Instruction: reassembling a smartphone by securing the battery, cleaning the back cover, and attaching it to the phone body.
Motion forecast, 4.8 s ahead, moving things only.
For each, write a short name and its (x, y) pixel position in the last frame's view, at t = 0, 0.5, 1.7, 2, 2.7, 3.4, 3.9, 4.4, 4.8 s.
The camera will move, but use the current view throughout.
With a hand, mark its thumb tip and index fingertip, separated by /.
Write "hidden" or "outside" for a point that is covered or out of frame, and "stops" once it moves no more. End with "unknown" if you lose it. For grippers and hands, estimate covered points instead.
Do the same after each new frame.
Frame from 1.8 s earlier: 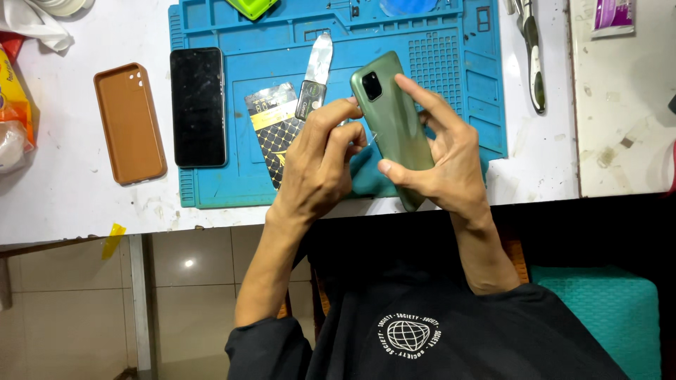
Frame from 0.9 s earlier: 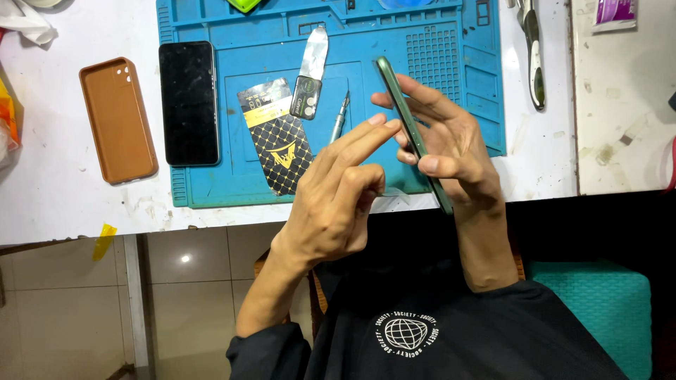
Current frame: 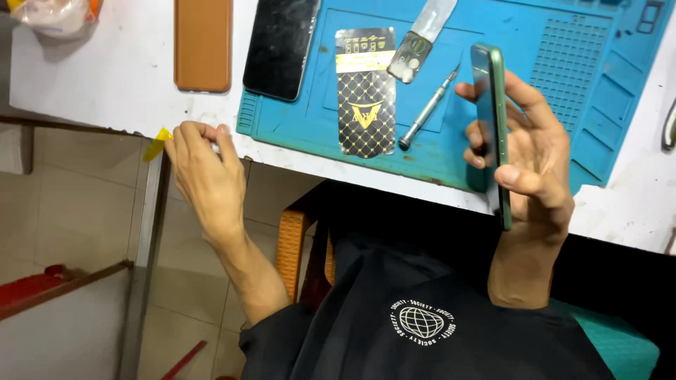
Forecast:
green smartphone: (493, 135) (489, 134) (512, 132) (526, 131) (527, 132) (527, 134) (526, 135) (544, 137) (556, 130)
left hand: (221, 127)/(213, 140) (227, 133)/(211, 118) (466, 134)/(458, 139) (474, 144)/(479, 144) (481, 141)/(481, 141) (478, 144)/(474, 144) (479, 145)/(482, 147) (520, 141)/(522, 100) (506, 114)/(510, 116)
right hand: (498, 174)/(498, 74) (491, 178)/(492, 75) (461, 171)/(548, 103) (471, 174)/(555, 102) (473, 172)/(563, 104) (472, 172)/(562, 106) (474, 179)/(556, 108) (487, 177)/(578, 101) (491, 160)/(600, 108)

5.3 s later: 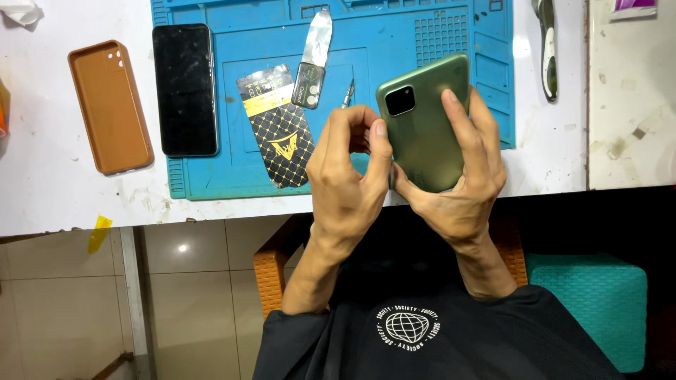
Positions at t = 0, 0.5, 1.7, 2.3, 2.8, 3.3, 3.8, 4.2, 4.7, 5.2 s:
green smartphone: (426, 127) (419, 126) (445, 117) (446, 120) (441, 116) (440, 123) (442, 128) (436, 123) (433, 119) (432, 125)
black SIM card tray: (313, 12) (313, 12) (313, 12) (321, 4) (360, 47) (368, 71) (363, 74) (368, 71) (365, 69) (371, 74)
left hand: (374, 125)/(376, 127) (380, 127)/(385, 134) (276, 12)/outside (281, 9)/(289, 15) (337, 50)/(331, 46) (362, 73)/(360, 70) (364, 75)/(364, 73) (364, 68)/(363, 72) (360, 70)/(364, 71) (375, 82)/(383, 62)
right hand: (388, 154)/(451, 99) (387, 165)/(444, 86) (478, 127)/(428, 75) (475, 130)/(431, 77) (477, 118)/(422, 80) (478, 104)/(424, 91) (474, 108)/(429, 96) (476, 108)/(427, 90) (472, 108)/(421, 91) (469, 112)/(422, 93)

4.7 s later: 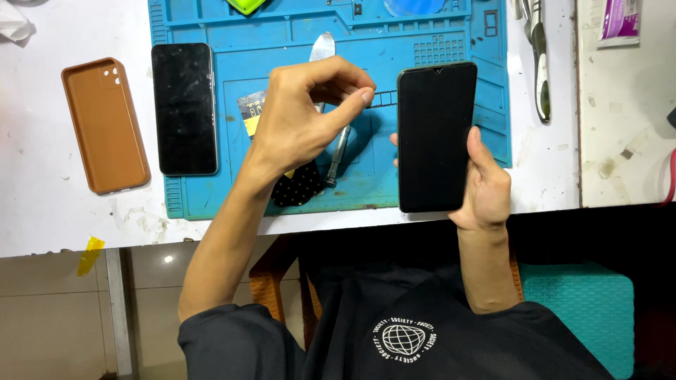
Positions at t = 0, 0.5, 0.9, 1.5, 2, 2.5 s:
green smartphone: (435, 138) (434, 144) (428, 150) (428, 163) (416, 135) (420, 136)
left hand: (368, 92)/(372, 93) (383, 105)/(391, 85) (391, 117)/(403, 84) (387, 111)/(394, 99) (332, 51)/(338, 92) (380, 91)/(379, 36)
right hand: (474, 128)/(422, 110) (471, 132)/(424, 112) (466, 136)/(414, 121) (456, 139)/(411, 137) (453, 128)/(419, 92) (448, 128)/(422, 91)

